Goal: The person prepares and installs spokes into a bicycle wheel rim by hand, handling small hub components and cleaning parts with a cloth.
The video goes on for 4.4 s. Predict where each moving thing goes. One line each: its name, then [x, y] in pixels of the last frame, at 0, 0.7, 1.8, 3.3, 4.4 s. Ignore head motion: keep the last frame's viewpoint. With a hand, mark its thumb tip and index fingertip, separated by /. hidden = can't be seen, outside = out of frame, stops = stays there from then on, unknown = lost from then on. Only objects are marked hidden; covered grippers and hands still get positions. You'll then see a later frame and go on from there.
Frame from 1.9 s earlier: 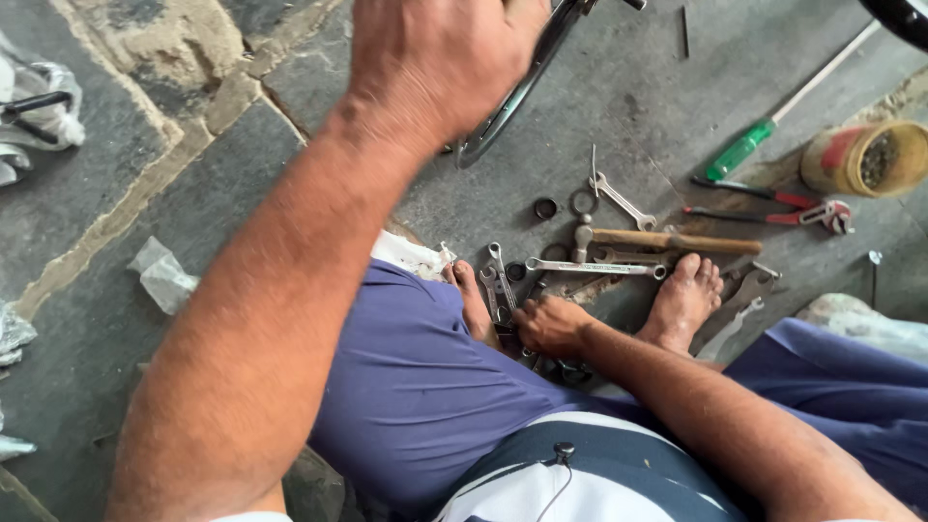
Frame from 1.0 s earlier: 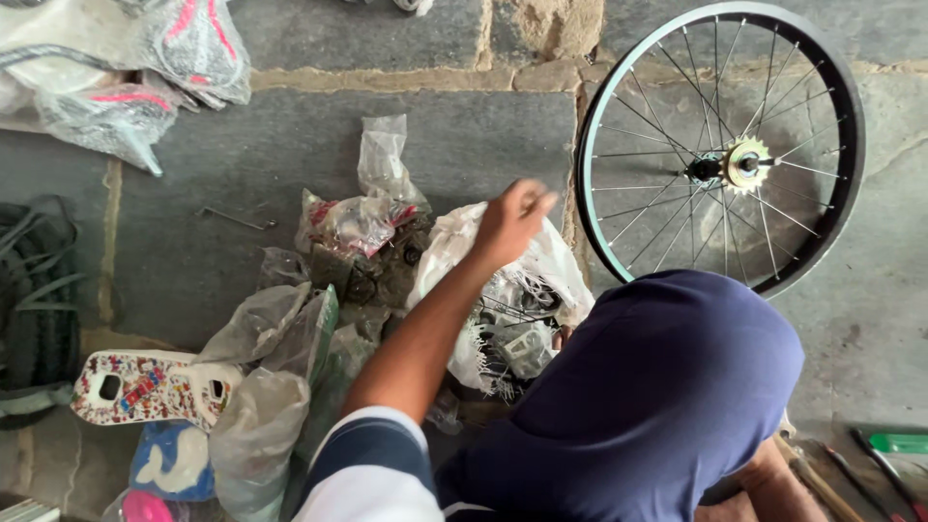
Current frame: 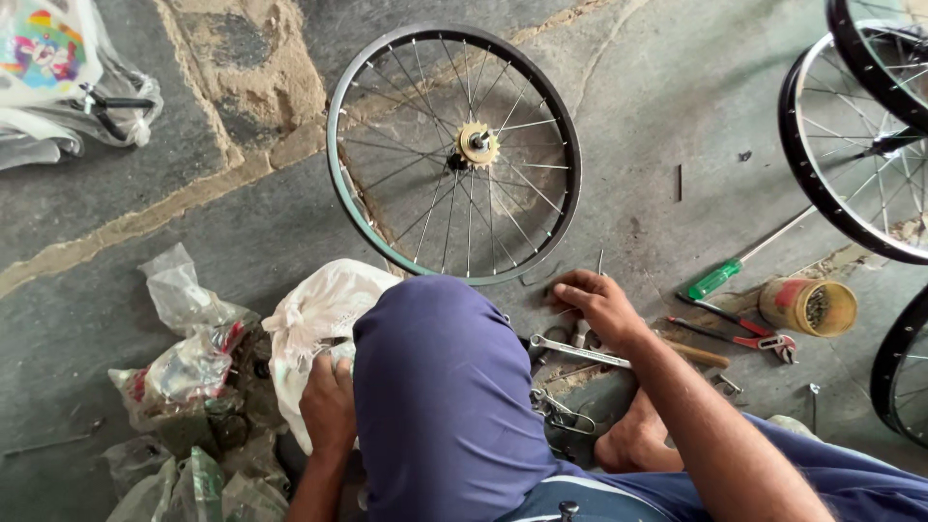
small clear packet of ball bearings: hidden hidden [527, 283] [532, 230] [522, 231]
left hand: [344, 359]/[335, 359] [321, 358]/[320, 355] [529, 243]/[523, 240] [522, 223]/[531, 215] [509, 218]/[517, 195]
right hand: [564, 285]/[555, 287] [522, 284]/[523, 276] [544, 270]/[538, 250] [552, 225]/[564, 212] [558, 281]/[552, 277]

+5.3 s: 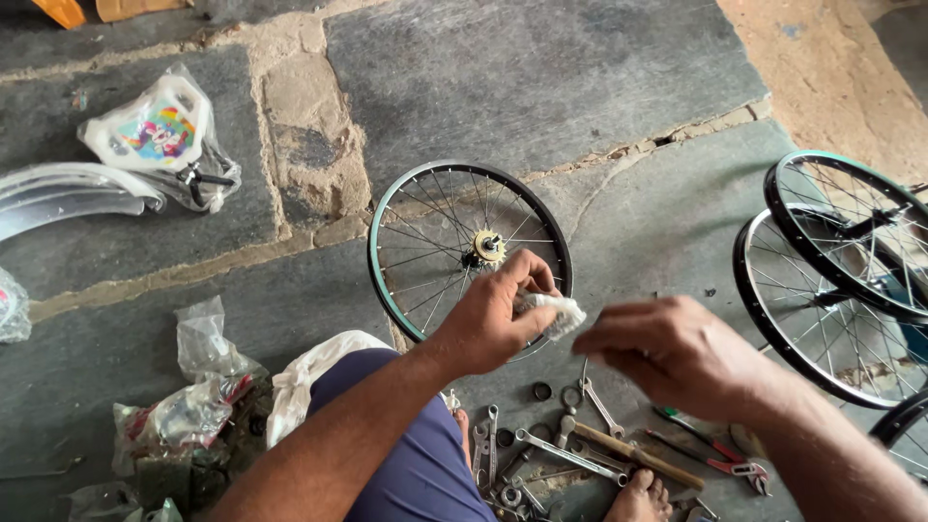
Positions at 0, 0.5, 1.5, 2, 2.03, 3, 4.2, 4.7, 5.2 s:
small clear packet of ball bearings: [554, 315] [594, 341] [582, 290] [616, 318] [614, 316] [584, 295] [366, 395] stops
thin black tie string: [564, 348] [605, 310] [619, 294] [626, 286] [624, 285] hidden hidden [367, 397] [365, 398]
left hand: [552, 308]/[546, 290] [590, 338]/[606, 327] [574, 280]/[579, 277] [600, 303]/[603, 293] [599, 299]/[602, 291] [571, 267]/[572, 262] [351, 388]/[340, 376] [326, 391]/[336, 368] [385, 355]/[375, 348]
right hand: [590, 358]/[579, 354] [616, 294]/[611, 279] [565, 369]/[568, 364] [645, 267]/[648, 263] [642, 267]/[645, 263] [584, 323]/[587, 319] [383, 412]/[375, 393] [388, 392]/[387, 384] [384, 392]/[383, 384]

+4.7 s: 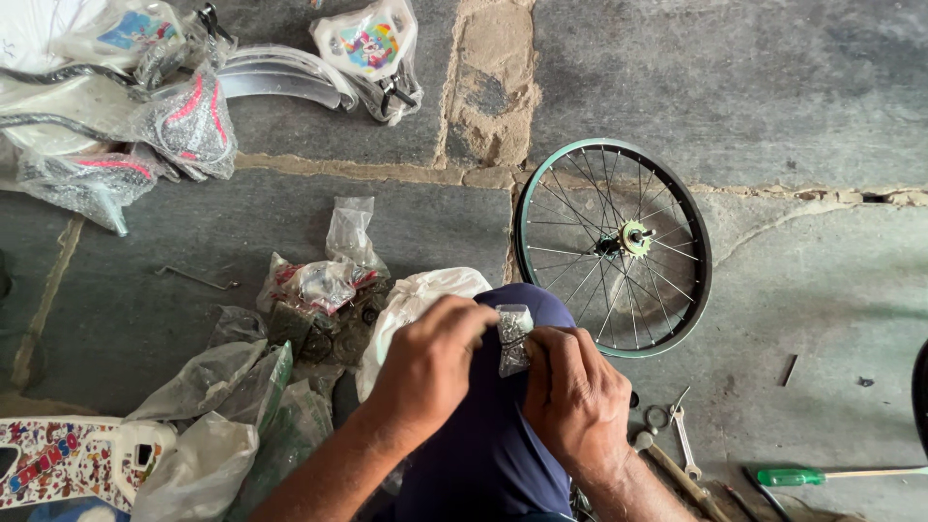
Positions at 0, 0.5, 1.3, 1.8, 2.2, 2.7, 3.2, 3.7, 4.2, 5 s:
small clear packet of ball bearings: [513, 339] [514, 346] [519, 365] [506, 358] [503, 360] [489, 361] [490, 350] [508, 374] [497, 385] [503, 379]
thin black tie string: [515, 341] [514, 342] hidden hidden hidden hidden [492, 349] hidden hidden [501, 390]
left hand: [473, 323]/[489, 307] [541, 312]/[529, 303] [515, 358]/[510, 356] [503, 364]/[495, 357] [490, 347]/[481, 347] [493, 345]/[482, 344] [464, 338]/[456, 338] [509, 406]/[500, 394] [492, 371]/[479, 369] [501, 404]/[496, 357]
right hand: [535, 345]/[540, 337] [531, 344]/[537, 335] [526, 341]/[524, 323] [517, 340]/[515, 331] [528, 341]/[529, 322] [501, 358]/[505, 338] [526, 370]/[533, 366] [524, 376]/[511, 381] [510, 387]/[505, 386] [536, 381]/[531, 363]

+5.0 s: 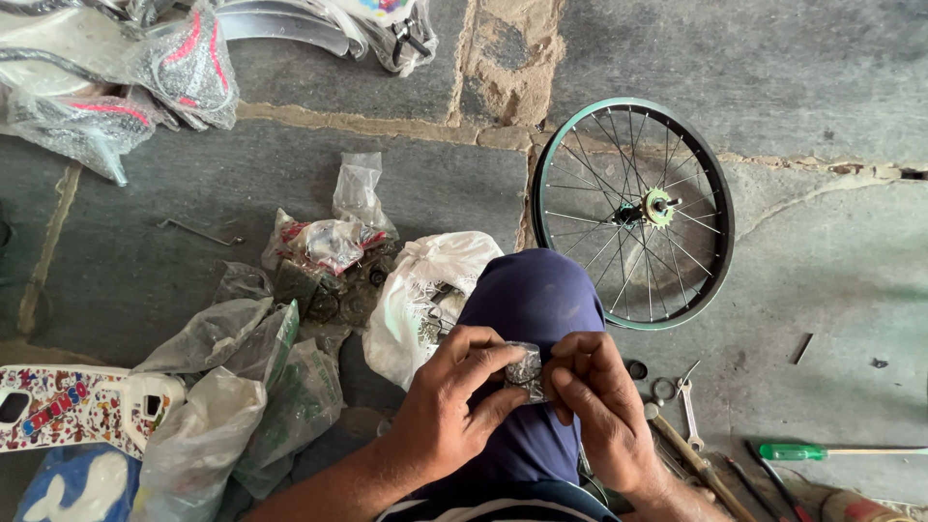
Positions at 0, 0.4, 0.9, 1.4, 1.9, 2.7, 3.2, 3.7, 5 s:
small clear packet of ball bearings: [525, 371] [520, 380] [524, 385] [562, 378] [599, 359] [564, 351] [547, 328] [543, 340] [537, 362]
thin black tie string: [522, 383] [518, 386] [539, 386] [561, 387] [568, 356] hidden hidden hidden hidden
left hand: [522, 398]/[520, 350] [498, 377]/[512, 342] [505, 379]/[504, 338] [545, 372]/[561, 365] [538, 361]/[543, 352] [548, 381]/[554, 358] [528, 344]/[534, 328] [522, 350]/[526, 333] [516, 362]/[530, 340]
right hand: [560, 375]/[555, 355] [536, 376]/[538, 368] [543, 395]/[540, 383] [584, 385]/[586, 373] [620, 377]/[624, 371] [590, 351]/[596, 342] [570, 368]/[568, 349] [556, 371]/[537, 362] [552, 373]/[545, 351]

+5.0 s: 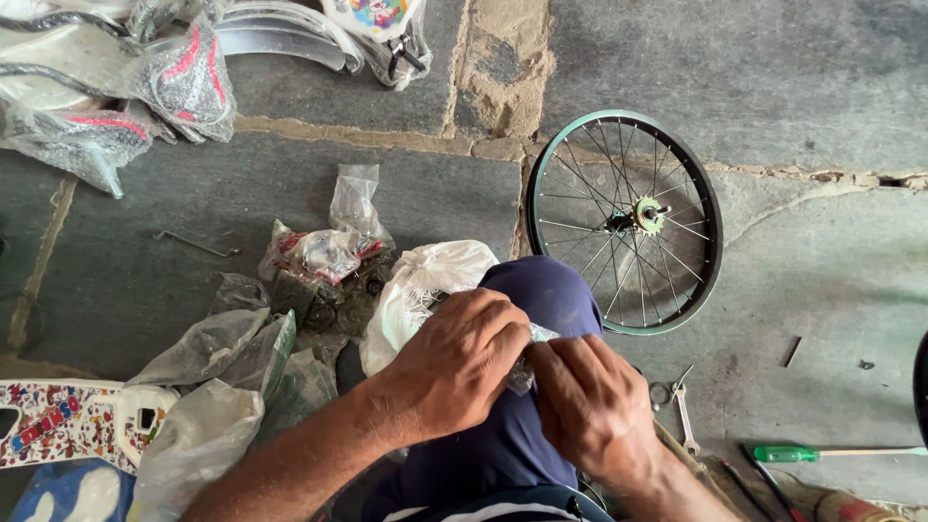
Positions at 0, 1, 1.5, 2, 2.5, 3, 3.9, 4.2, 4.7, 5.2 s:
small clear packet of ball bearings: [528, 357] [516, 334] [516, 345] [519, 353] [532, 366] [531, 358] [501, 372] [509, 357] stops
left hand: [508, 358]/[520, 335] [494, 324]/[492, 316] [522, 394]/[519, 376] [528, 371]/[527, 345] [529, 377]/[524, 362] [513, 372]/[518, 350] [476, 347]/[473, 338] [507, 383]/[501, 364] [498, 367]/[494, 355] [506, 383]/[503, 364]
right hand: [542, 367]/[535, 345] [540, 383]/[540, 369] [535, 372]/[519, 364] [543, 366]/[529, 363] [543, 369]/[533, 366] [535, 379]/[532, 367] [522, 374]/[522, 370] [522, 371]/[521, 369] [521, 377]/[520, 377] [520, 375]/[516, 375]

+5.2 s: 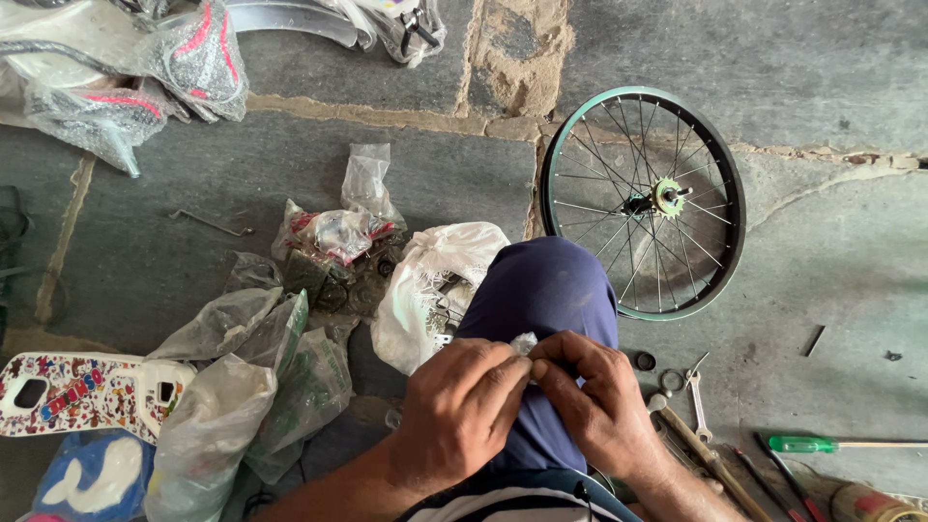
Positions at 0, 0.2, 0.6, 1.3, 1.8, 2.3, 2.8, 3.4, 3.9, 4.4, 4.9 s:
black spoked bicycle wheel with gold sprocket: [647, 203] [647, 203] [647, 203] [647, 203] [647, 203] [683, 242] outside outside outside outside hidden
small clear packet of ball bearings: [523, 348] [524, 348] [519, 361] [434, 289] hidden hidden hidden hidden hidden hidden hidden
small metal spanner: hidden hidden hidden hidden hidden hidden hidden hidden hidden [642, 394] [748, 301]
left hand: [523, 376]/[520, 357] [518, 371]/[516, 350] [495, 349]/[491, 341] [449, 296]/[438, 267] [461, 300]/[457, 284] [517, 235]/[505, 231] [804, 205]/[802, 132] [721, 269]/[747, 202] [736, 278]/[770, 224] [702, 298]/[710, 235] [677, 388]/[677, 321]
right hand: [538, 366]/[534, 366] [534, 368]/[535, 367] [540, 386]/[540, 375] [718, 423]/[746, 412] [764, 475]/[763, 487] outside/[862, 521] [636, 471]/[588, 443] [606, 338]/[596, 321] [512, 482]/[516, 489] [633, 412]/[640, 397] [753, 303]/[747, 301]

